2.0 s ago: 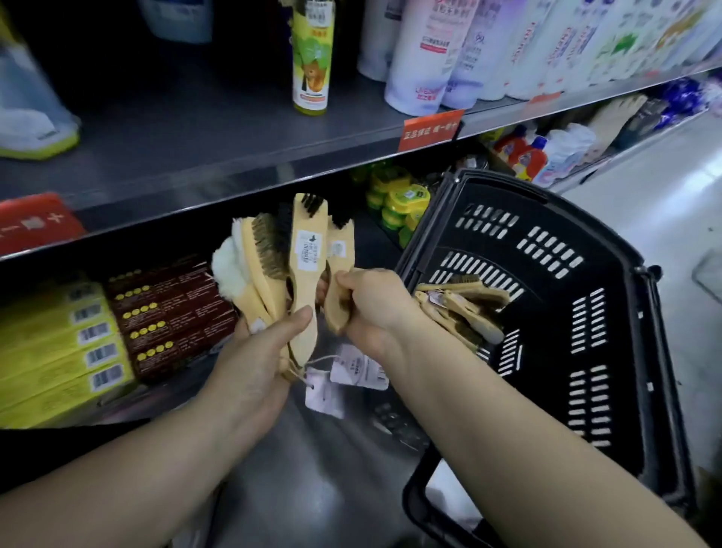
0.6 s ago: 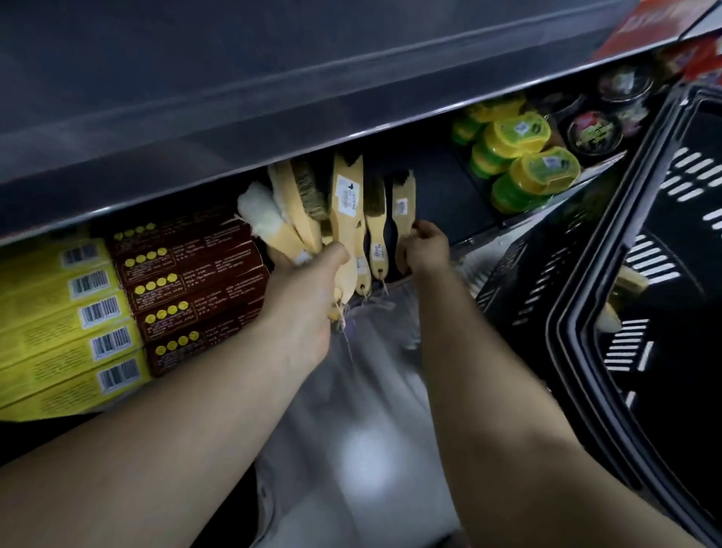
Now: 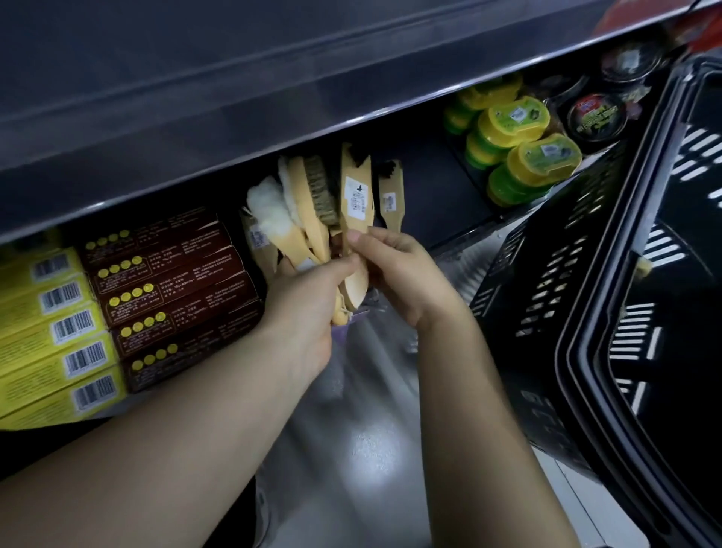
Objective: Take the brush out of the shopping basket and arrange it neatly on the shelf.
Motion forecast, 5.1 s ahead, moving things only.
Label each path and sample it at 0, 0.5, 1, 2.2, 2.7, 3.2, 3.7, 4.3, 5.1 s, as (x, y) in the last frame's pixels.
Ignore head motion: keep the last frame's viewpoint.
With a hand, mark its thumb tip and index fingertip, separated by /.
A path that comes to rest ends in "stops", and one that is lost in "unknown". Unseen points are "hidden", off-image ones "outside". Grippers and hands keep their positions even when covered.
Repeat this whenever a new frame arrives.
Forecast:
wooden brush with black bristle tip: (357, 220) (415, 198) stops
wooden brush with brown bristles: (314, 220) (344, 216) (350, 223) (439, 189) stops
wooden brush with white fluffy head: (283, 229) (305, 221) (300, 222) (354, 222) (417, 195) (464, 176) stops
left hand: (355, 254)/(339, 238) (351, 253)/(348, 245) (351, 243)/(341, 237) (357, 253)/(358, 224) (340, 260)/(359, 252) (367, 266)/(392, 266) (518, 225)/(561, 232) (667, 367)/(626, 358) (702, 372)/(630, 364)
right hand: (345, 235)/(333, 253) (416, 224)/(413, 220) (353, 228)/(330, 248) (361, 254)/(342, 257) unknown

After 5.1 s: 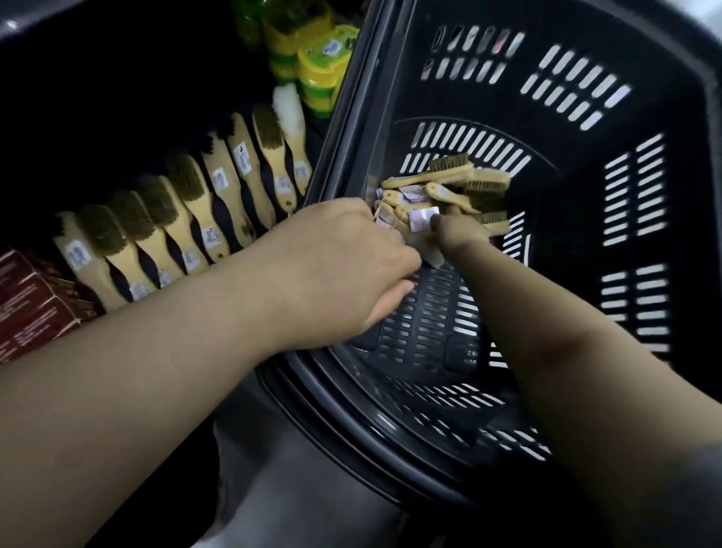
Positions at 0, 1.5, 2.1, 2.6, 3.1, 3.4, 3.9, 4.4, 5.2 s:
wooden brush with brown bristles and white back: hidden (407, 226) (434, 216) (397, 228) (403, 217) (408, 205) (413, 212) (395, 230) (379, 225)
wooden brush with white fluffy head: hidden hidden (463, 244) (437, 255) (443, 233) (450, 218) (457, 181) hidden hidden
wooden brush with brown bristles and white back: hidden hidden hidden hidden (466, 239) (536, 231) (478, 214) (441, 215) (423, 216)
left hand: (425, 274)/(402, 282) (409, 246)/(422, 223) (458, 225)/(460, 242) (445, 265)/(427, 252) (438, 261)/(448, 248) (440, 242)/(454, 224) (436, 209)/(446, 213) (460, 285)/(446, 264) (437, 279)/(426, 262)
right hand: (435, 226)/(438, 219) (413, 268)/(427, 263) (493, 203)/(484, 192) unknown

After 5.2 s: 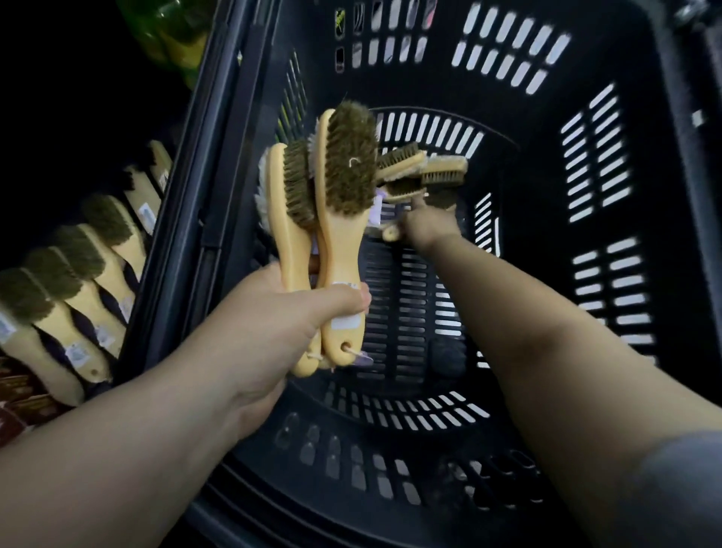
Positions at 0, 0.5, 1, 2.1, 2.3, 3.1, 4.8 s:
wooden brush with brown bristles and white back: (293, 246) (304, 240) (310, 227) (298, 222) (307, 216) hidden outside
wooden brush with brown bristles and white back: (344, 226) (355, 215) (364, 193) (353, 196) (363, 190) hidden outside
wooden brush with brown bristles: (408, 226) (400, 256) (412, 236) (388, 224) (400, 219) hidden outside
wooden brush with brown bristles and white back: hidden hidden hidden (400, 257) (420, 242) (383, 361) outside
left hand: (370, 297)/(361, 276) (383, 275)/(377, 268) (378, 254)/(388, 245) (384, 271)/(366, 243) (391, 261)/(372, 235) unknown
right hand: (408, 216)/(408, 213) (429, 285)/(389, 252) (388, 274)/(379, 258) (405, 263)/(404, 239) (419, 248)/(416, 226) (380, 126)/(344, 198) (57, 355)/(51, 341)

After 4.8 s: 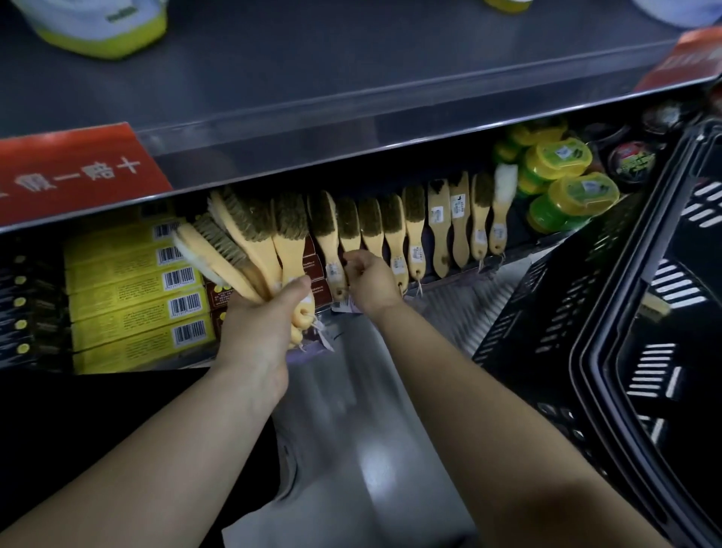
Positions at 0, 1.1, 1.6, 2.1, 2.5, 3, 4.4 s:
wooden brush with brown bristles and white back: (235, 277) (264, 271) (251, 271) (272, 266) (285, 265) (293, 269) (324, 266)
wooden brush with white fluffy head: hidden hidden hidden hidden (305, 255) (311, 256) (393, 227)
wooden brush with brown bristles and white back: (259, 249) (291, 249) (276, 248) (299, 242) (351, 230) (372, 235) (372, 228)
wooden brush with brown bristles: (292, 251) (329, 257) (352, 237) (348, 230) stops
left hand: (308, 273)/(286, 271) (337, 287)/(313, 271) (299, 279)/(289, 270) (321, 271)/(303, 264) (317, 269)/(314, 268) (321, 274)/(322, 278) (321, 283)/(336, 277)
right hand: (355, 268)/(347, 256) (315, 267)/(325, 288) (354, 249)/(355, 245) (350, 239)/(334, 261) (358, 264)/(353, 264) (376, 255)/(378, 256) (404, 242)/(404, 238)

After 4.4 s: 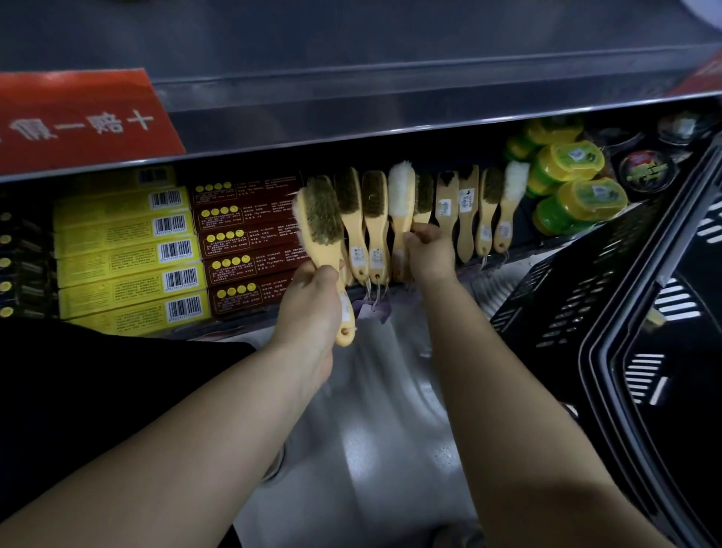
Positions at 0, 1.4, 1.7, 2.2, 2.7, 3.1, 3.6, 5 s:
wooden brush with brown bristles and white back: (326, 251) (429, 213) stops
wooden brush with brown bristles and white back: hidden hidden hidden hidden hidden (600, 299) (710, 369) (693, 298)
left hand: (327, 269)/(343, 264) (383, 271)/(399, 265) (497, 275)/(530, 277) outside (714, 316)/(687, 286) (706, 314)/(671, 293) outside (643, 338)/(666, 332)
right hand: (410, 233)/(410, 229) (448, 234)/(444, 221) (560, 290)/(563, 272) (601, 376)/(599, 369) (592, 306)/(607, 286) (597, 306)/(608, 294) (678, 366)/(672, 357) (578, 381)/(578, 362)

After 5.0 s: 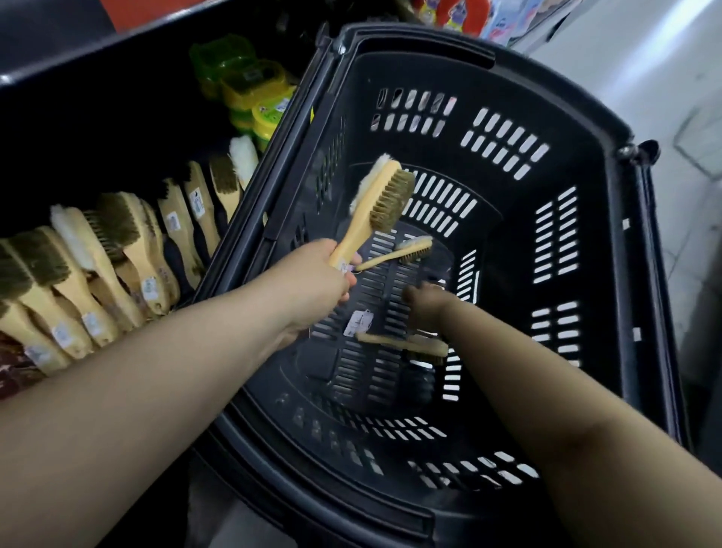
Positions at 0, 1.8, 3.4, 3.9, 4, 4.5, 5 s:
wooden brush with brown bristles and white back: (367, 217) (335, 221) outside outside outside outside outside
wooden brush with brown bristles and white back: (404, 345) (364, 235) (65, 306) (112, 255) (114, 253) (138, 243) (162, 238)
wooden brush with brown bristles and white back: (395, 254) (401, 258) outside (73, 317) (78, 292) (149, 228) (118, 236)
left hand: (342, 281)/(366, 262) (358, 254)/(349, 250) outside outside outside (18, 276)/(28, 276) (47, 270)/(42, 271)
right hand: (406, 318)/(406, 297) (382, 264)/(376, 263) outside (115, 346)/(90, 344) (107, 321)/(95, 313) (174, 254)/(181, 243) (170, 227)/(152, 240)

